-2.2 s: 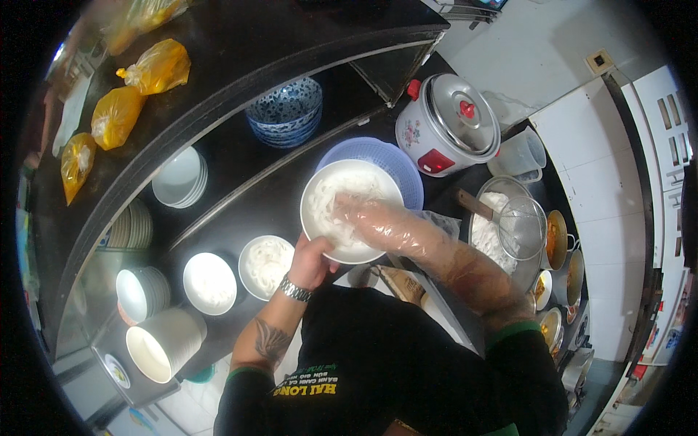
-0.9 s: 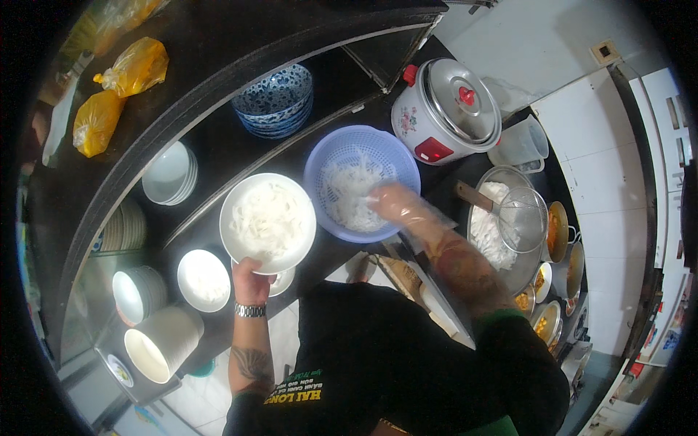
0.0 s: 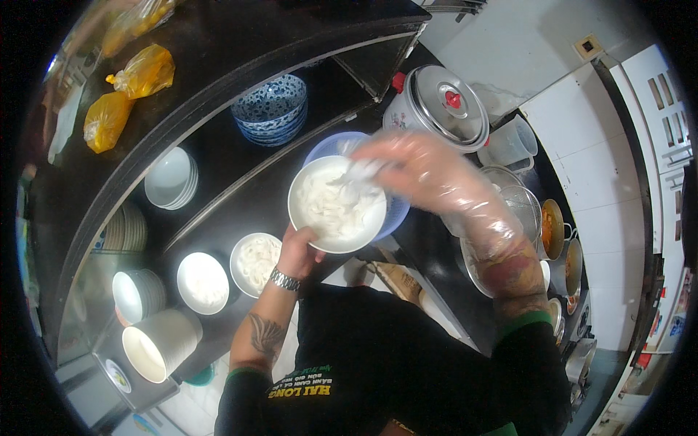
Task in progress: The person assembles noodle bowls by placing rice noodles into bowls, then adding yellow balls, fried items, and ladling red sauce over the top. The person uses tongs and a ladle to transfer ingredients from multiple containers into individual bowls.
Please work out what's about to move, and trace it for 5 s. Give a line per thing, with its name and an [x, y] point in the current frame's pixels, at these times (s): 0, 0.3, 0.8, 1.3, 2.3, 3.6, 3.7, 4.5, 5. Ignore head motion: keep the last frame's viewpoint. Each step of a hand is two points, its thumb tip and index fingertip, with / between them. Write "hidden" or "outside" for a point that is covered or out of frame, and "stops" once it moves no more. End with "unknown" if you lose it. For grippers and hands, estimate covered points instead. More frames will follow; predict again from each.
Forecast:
white bowl of noodles: [337, 204] [334, 201] [332, 204] [305, 196] [340, 169] [357, 284] [387, 290] [493, 337] [479, 352]
left hand: [315, 233]/[318, 212] [317, 235]/[315, 207] [314, 238]/[314, 212] [283, 222]/[295, 208] [323, 198]/[334, 186] [327, 281]/[343, 269] [365, 286]/[378, 276] [493, 329]/[489, 325] [470, 361]/[468, 348]
right hand: [385, 171]/[369, 151] [379, 195]/[380, 179] [368, 203]/[360, 193] [381, 196]/[375, 174] [397, 271]/[378, 248] [396, 346]/[385, 343] [425, 350]/[419, 344] [530, 354]/[537, 355] [552, 356]/[549, 355]

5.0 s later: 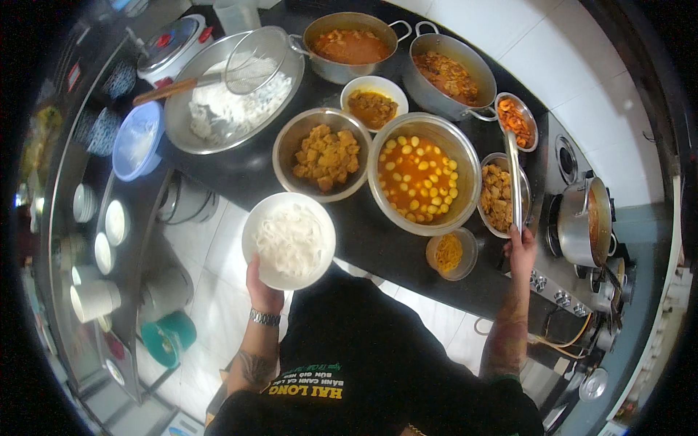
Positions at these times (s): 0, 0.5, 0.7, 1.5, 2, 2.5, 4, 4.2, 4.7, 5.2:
white bowl of noodles: [289, 240] [271, 225] [270, 220] [272, 204] [279, 194] [290, 202] hidden [311, 211] [344, 199] [342, 201]
metal tongs: [514, 183] [357, 168] [338, 153] [354, 148] [253, 220] [427, 217] [433, 194] [438, 197] [419, 221] [404, 239]
fried brown chunk: hidden hidden [317, 152] [278, 196] [285, 185] [299, 194] hidden [319, 203] [339, 199] [363, 195]
fried brown chunk: hidden hidden hidden hidden [249, 205] [277, 210] hidden [295, 218] [329, 204] [325, 207]
bunch of yellow balls: hidden hidden hidden hidden hidden hidden [410, 174] [406, 170] [359, 189] [330, 187]
left hand: [253, 253]/[268, 238] [240, 237]/[253, 225] [237, 227]/[251, 218] [236, 210]/[253, 201] [229, 200]/[254, 188] [239, 200]/[265, 189] unknown
right hand: [511, 227]/[510, 226] [397, 191]/[400, 170] [395, 187]/[400, 165] [393, 171]/[400, 167] [352, 261]/[350, 228] [452, 246]/[461, 222] [447, 222]/[454, 207] [451, 227]/[458, 212] [462, 271]/[468, 243] [458, 282]/[464, 254]

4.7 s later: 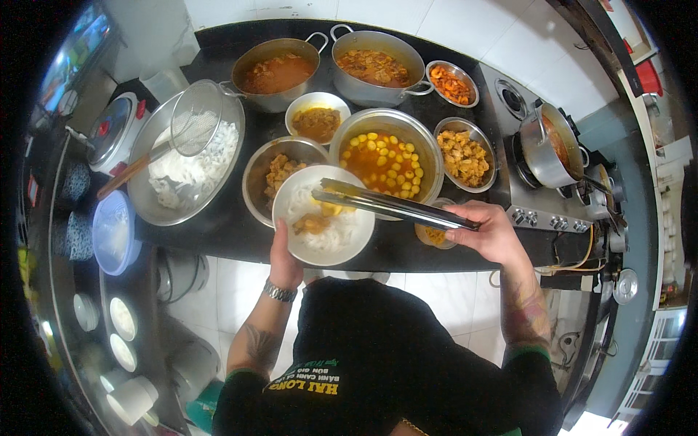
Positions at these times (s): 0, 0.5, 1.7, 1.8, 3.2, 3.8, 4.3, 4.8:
white bowl of noodles: [323, 215] [320, 218] [308, 235] [308, 234] [280, 248] [225, 241] [221, 237] [221, 237]
metal tongs: [395, 206] [394, 224] [424, 187] [424, 186] [350, 255] [350, 199] [381, 152] [337, 164]
fried brown chunk: [319, 217] [336, 205] [320, 223] [320, 222] [291, 233] [228, 228] stops
fried brown chunk: [312, 225] [307, 229] [297, 246] [296, 245] [271, 260] [225, 251] stops
bunch of yellow balls: [333, 201] [305, 210] [293, 229] [292, 228] [267, 244] [217, 243] stops
bunch of yellow balls: hidden hidden [384, 172] [382, 169] [297, 263] [241, 246] stops
left hand: [278, 220]/[295, 206] [274, 223]/[296, 207] [264, 243]/[280, 228] [264, 242]/[281, 227] [252, 262]/[266, 245] [216, 258]/[228, 256] [209, 314]/[231, 308] [137, 334]/[149, 328]
right hand: [452, 236]/[447, 209] [453, 246]/[448, 219] [452, 210]/[455, 193] [456, 210]/[458, 193] [416, 253]/[398, 229] [404, 237]/[400, 206] [416, 198]/[414, 183] [361, 217]/[369, 202]

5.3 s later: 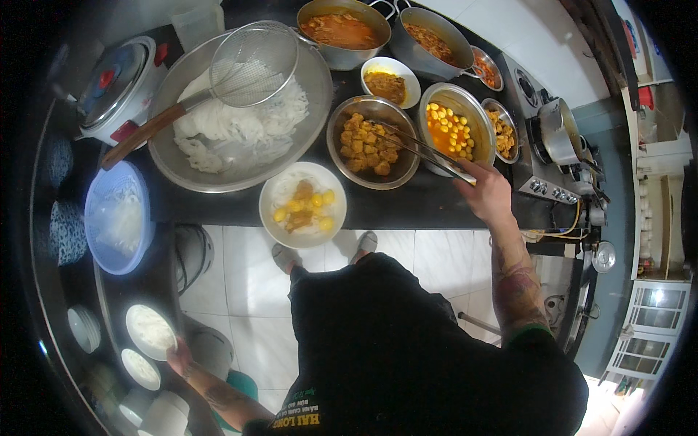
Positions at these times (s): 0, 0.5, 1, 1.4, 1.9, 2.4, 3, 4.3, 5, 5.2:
white bowl of noodles: [152, 331] [315, 284] [355, 225] [338, 202] [325, 197] [316, 198] [338, 187] [450, 192] [445, 159] [448, 158]
metal tongs: [425, 152] [458, 138] [429, 138] [461, 141] [450, 156] [436, 167] [418, 205] [467, 134] [493, 157] [494, 159]
fried brown chunk: hidden hidden hidden [381, 120] [316, 180] [305, 180] [332, 166] [436, 176] [439, 141] [443, 139]
fried brown chunk: hidden hidden hidden hidden hidden [393, 163] [333, 209] [419, 230] [424, 193] [429, 193]
bunch of yellow balls: hidden hidden hidden hidden hidden hidden hidden [454, 125] [461, 144] [427, 169]
left hand: [165, 344]/[165, 336] [271, 329]/[264, 300] [305, 270]/[292, 237] [297, 240]/[290, 210] [288, 237]/[280, 207] [275, 236]/[273, 208] [285, 204]/[288, 184] [393, 217]/[385, 200] [399, 168]/[391, 157] [399, 165]/[395, 156]
right hand: [458, 182]/[462, 160] [488, 147]/[482, 139] [458, 145]/[457, 141] [518, 168]/[509, 145] [505, 185]/[502, 157] [470, 183]/[463, 163] [486, 223]/[475, 190] [483, 150]/[482, 138] [528, 180]/[526, 162] [527, 183]/[525, 162]

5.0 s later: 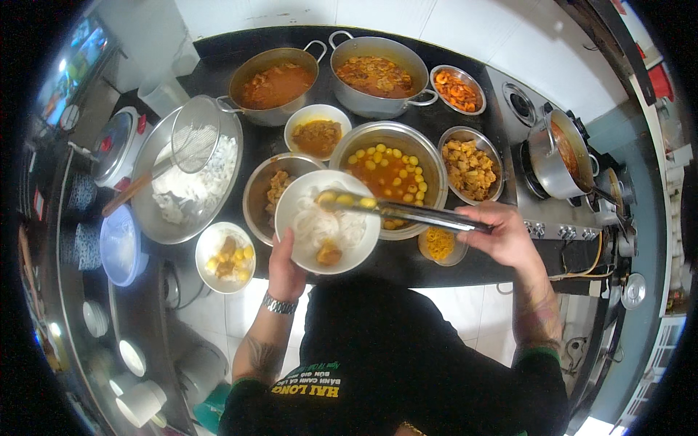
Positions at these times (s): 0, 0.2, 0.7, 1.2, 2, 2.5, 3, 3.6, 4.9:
white bowl of noodles: [327, 221] [329, 220] [317, 227] [319, 235] [324, 234] [377, 279] [484, 278] [486, 255] [486, 255]
metal tongs: [406, 211] [399, 215] [428, 174] [421, 175] [407, 243] [500, 212] [552, 290] [531, 287] [315, 276]
fried brown chunk: [326, 201] [329, 198] [315, 208] [316, 216] [323, 214] [381, 263] [490, 267] [487, 244] [487, 244]
fried brown chunk: [328, 254] [330, 254] [320, 259] [321, 268] [325, 268] [368, 308] [473, 297] hidden hidden
bunch of yellow balls: [351, 202] [319, 230] [305, 234] [305, 245] [312, 246] [360, 283] [471, 281] [476, 260] [476, 260]
left hand: [288, 230]/[297, 217] [284, 228]/[300, 215] [277, 239]/[286, 224] [275, 248]/[288, 234] [284, 239]/[299, 224] [336, 278]/[337, 258] [461, 276]/[455, 270] [469, 274]/[461, 261] [149, 359]/[152, 352]
right hand: [462, 238]/[459, 212] [456, 243]/[451, 215] [456, 202]/[462, 182] [444, 197]/[445, 179] [460, 272]/[458, 242] [517, 287]/[527, 258] [542, 341]/[549, 325] [525, 334]/[528, 319] [321, 292]/[322, 281]

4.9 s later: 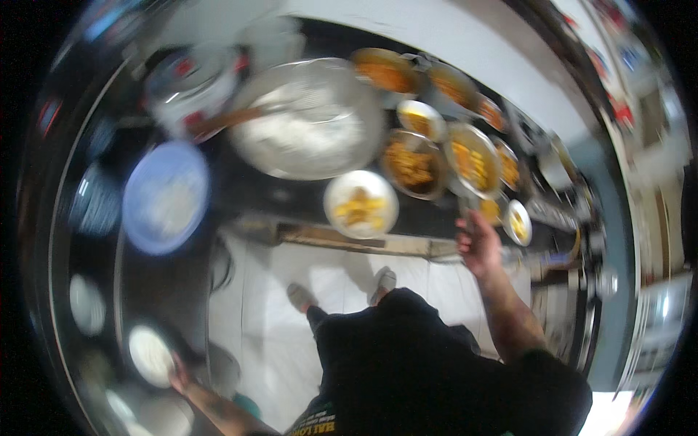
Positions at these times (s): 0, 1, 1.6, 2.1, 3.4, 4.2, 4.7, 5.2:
white bowl of noodles: [153, 355] [495, 212] [488, 184] [495, 190] [504, 183] [503, 182] [504, 180] [510, 171]
metal tongs: [467, 205] [538, 234] [534, 186] [537, 176] [534, 166] [527, 170] [520, 155] [544, 178]
fried golden chunk: hidden hidden hidden hidden [514, 144] [481, 188] [481, 186] [482, 173]
left hand: [164, 361]/[167, 352] [464, 232]/[458, 217] [467, 204]/[455, 191] [476, 211]/[462, 199] [478, 208]/[464, 194] [475, 205]/[463, 192] [477, 205]/[465, 191] [479, 178]/[470, 180]
right hand: [477, 212]/[467, 211] [542, 259]/[548, 254] [545, 200]/[544, 193] [543, 190]/[544, 181] [547, 185]/[546, 178] [536, 182]/[536, 178] [532, 166]/[529, 160] [564, 190]/[562, 180]

